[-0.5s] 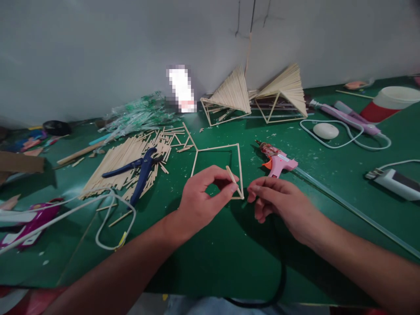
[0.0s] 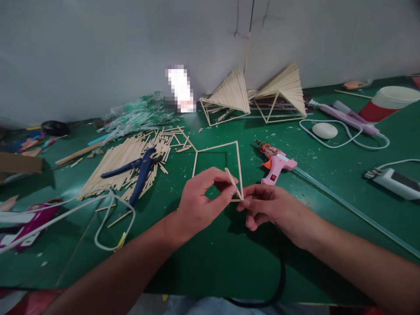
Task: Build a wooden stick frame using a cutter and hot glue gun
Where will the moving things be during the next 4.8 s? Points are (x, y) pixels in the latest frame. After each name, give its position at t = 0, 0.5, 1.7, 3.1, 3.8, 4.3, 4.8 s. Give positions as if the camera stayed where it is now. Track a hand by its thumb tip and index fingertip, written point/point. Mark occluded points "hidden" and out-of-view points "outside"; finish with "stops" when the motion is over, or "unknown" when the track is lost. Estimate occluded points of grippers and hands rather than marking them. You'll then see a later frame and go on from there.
short wooden stick: (234, 184) (232, 183) (232, 182) (235, 183) (235, 183) (243, 191) (248, 191)
left hand: (233, 186)/(236, 187) (233, 190)/(237, 187) (235, 187)/(237, 186) (236, 190)/(238, 188) (236, 191)/(238, 190) (241, 199)/(244, 200) (243, 199)/(247, 199)
right hand: (241, 202)/(239, 199) (244, 195)/(238, 196) (245, 191)/(236, 195) (242, 194)/(237, 195) (241, 198)/(235, 193) (256, 190)/(246, 179) (250, 193)/(243, 191)

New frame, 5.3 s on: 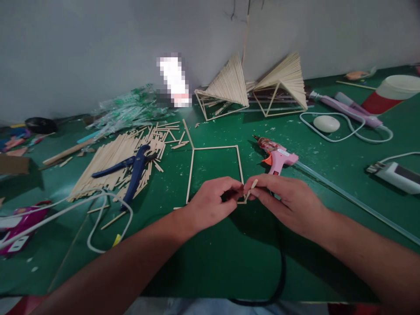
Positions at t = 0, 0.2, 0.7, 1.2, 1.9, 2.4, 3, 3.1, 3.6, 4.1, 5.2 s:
left hand: (232, 199)/(246, 194) (233, 199)/(245, 196) (233, 200)/(246, 199) (238, 202)/(246, 202) (238, 203)/(245, 201) (235, 201)/(246, 200) (236, 202)/(246, 200) (236, 202)/(246, 201) (244, 203)/(247, 201) (247, 205)/(245, 203) (245, 203)/(242, 202)
right hand: (252, 191)/(244, 194) (253, 191)/(244, 194) (258, 197)/(245, 199) (264, 195)/(254, 177) (262, 190)/(250, 186) (256, 192)/(249, 188) (259, 193)/(248, 190) (259, 192)/(247, 189) (261, 193)/(252, 192) (260, 194)/(251, 192) (259, 193)/(253, 187)

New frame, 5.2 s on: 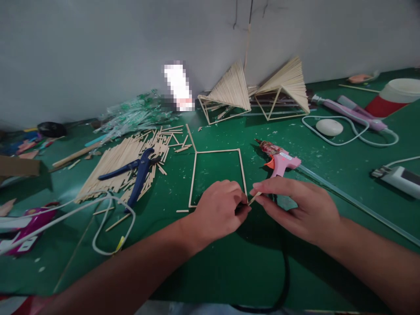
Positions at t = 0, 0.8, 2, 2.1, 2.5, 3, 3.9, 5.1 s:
left hand: (248, 207)/(245, 206) (246, 208)/(249, 204) (249, 208)/(249, 209) (249, 208)/(250, 209) (246, 210)/(239, 208) (246, 206)/(244, 205) (249, 205)/(247, 203) (191, 184)/(196, 174)
right hand: (262, 197)/(256, 191) (261, 195)/(255, 190) (263, 194)/(252, 188) (263, 194)/(251, 188) (261, 194)/(251, 186) (260, 196)/(251, 192) (261, 197)/(252, 193) (267, 200)/(254, 181)

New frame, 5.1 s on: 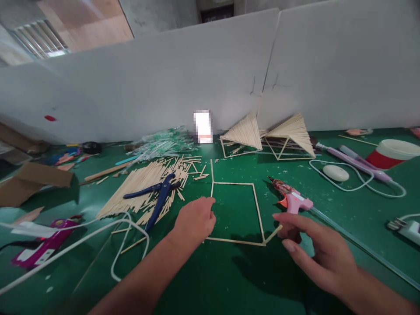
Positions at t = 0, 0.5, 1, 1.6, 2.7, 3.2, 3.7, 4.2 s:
square wooden stick frame: (236, 212) (233, 206) (233, 196) stops
short wooden stick: (273, 234) (272, 222) (268, 209) stops
left hand: (210, 211)/(214, 202) (209, 207)/(214, 202) (214, 200)/(215, 196) (214, 164)/(213, 166) (239, 194)/(240, 192) (239, 181)/(239, 185) (232, 199)/(232, 200) (239, 192)/(237, 191)
right hand: (287, 238)/(276, 218) (303, 292)/(290, 284) (258, 275)/(244, 256) (247, 272)/(234, 230) (249, 268)/(235, 232) stops

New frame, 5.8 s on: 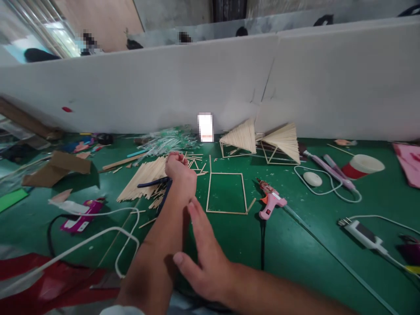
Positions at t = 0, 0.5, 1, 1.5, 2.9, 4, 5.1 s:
square wooden stick frame: (226, 192) (226, 192) (226, 192) (224, 196) (217, 188) (217, 186) (219, 181)
short wooden stick: (251, 206) (251, 206) (251, 205) (251, 207) (243, 175) (244, 174) (240, 161)
right hand: (178, 258)/(193, 207) (174, 228)/(181, 197) (217, 217)/(214, 215) (217, 218)/(214, 220) (230, 202)/(226, 202) (224, 207)/(221, 210) (239, 199)/(237, 202)

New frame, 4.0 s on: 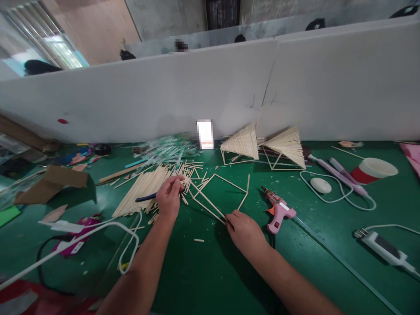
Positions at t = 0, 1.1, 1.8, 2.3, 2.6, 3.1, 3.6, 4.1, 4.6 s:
short wooden stick: (248, 184) (243, 170) stops
long wooden stick: (206, 199) (215, 202) (213, 203) (215, 203) stops
left hand: (180, 179)/(184, 177) (191, 198)/(192, 194) (191, 196)/(193, 194) (192, 195)/(193, 194) stops
right hand: (228, 221)/(226, 224) (244, 211)/(242, 214) (239, 211)/(237, 213) (242, 211)/(238, 206) (252, 210)/(248, 209) (248, 210)/(246, 210) (249, 210)/(247, 213) stops

